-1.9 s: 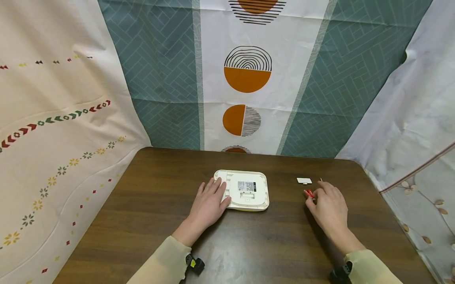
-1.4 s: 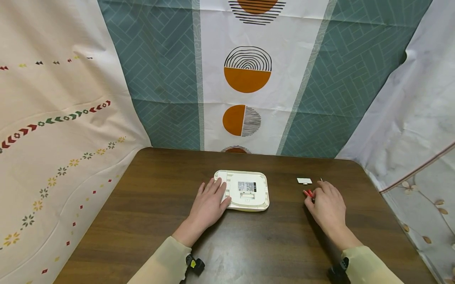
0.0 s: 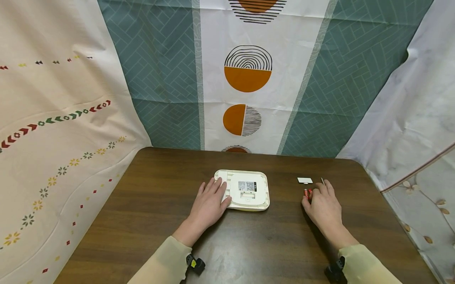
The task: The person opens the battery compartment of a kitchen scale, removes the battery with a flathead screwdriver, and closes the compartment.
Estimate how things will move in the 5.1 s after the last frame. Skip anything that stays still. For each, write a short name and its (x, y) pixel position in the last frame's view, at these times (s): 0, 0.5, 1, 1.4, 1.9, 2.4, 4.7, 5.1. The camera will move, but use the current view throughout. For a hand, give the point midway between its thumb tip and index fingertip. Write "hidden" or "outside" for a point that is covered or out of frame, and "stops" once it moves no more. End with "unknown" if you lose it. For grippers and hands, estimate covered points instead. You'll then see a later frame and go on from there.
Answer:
small white battery cover: (305, 181) (305, 181) (305, 181) (305, 181) (305, 181) (305, 181) (288, 182) (287, 181)
right hand: (309, 202) (309, 198) (308, 199) (307, 197) (305, 189) (302, 184) (290, 186) (289, 184)

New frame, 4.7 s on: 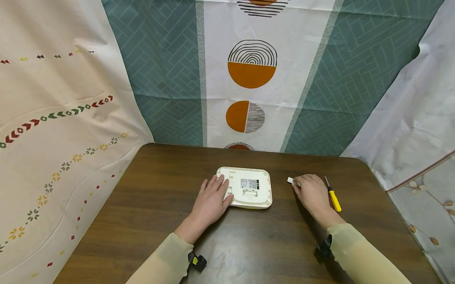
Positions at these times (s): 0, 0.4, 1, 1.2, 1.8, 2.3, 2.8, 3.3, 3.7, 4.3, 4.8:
small white battery cover: (291, 181) (290, 180) (289, 179) (289, 179) (288, 180) (285, 179) (278, 179) (268, 183) (258, 186) (250, 188) (247, 189)
right hand: (293, 185) (292, 183) (291, 182) (291, 183) (291, 183) (287, 182) (280, 183) (270, 185) (261, 189) (253, 192) (250, 194)

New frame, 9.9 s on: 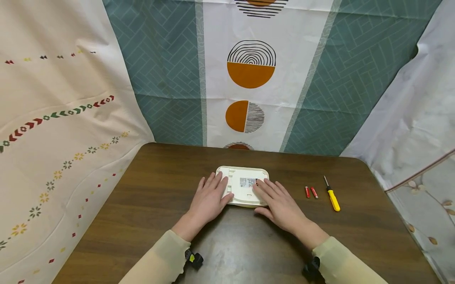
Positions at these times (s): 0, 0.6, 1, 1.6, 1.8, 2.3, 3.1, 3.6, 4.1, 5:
yellow and white kitchen scale: (243, 187) (243, 187) (243, 187) (244, 187) (243, 187) (244, 186) (247, 184) (250, 183) (249, 181) (246, 177)
left hand: (228, 187) (227, 189) (229, 193) (229, 196) (228, 196) (229, 193) (231, 190) (232, 185) (230, 181) (227, 175)
right hand: (252, 199) (256, 197) (259, 197) (260, 198) (261, 198) (262, 195) (266, 190) (269, 180) stops

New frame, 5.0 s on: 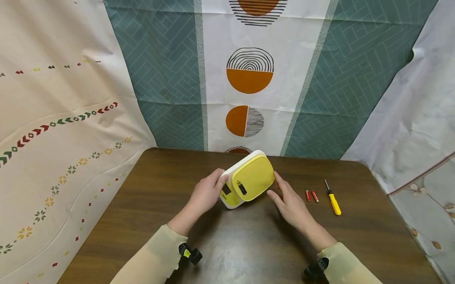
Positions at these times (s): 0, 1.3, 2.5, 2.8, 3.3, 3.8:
yellow and white kitchen scale: (246, 180) (246, 191) (245, 196) stops
left hand: (227, 178) (227, 188) (225, 197) stops
right hand: (270, 183) (258, 198) (259, 194) (259, 194) (262, 200) unknown

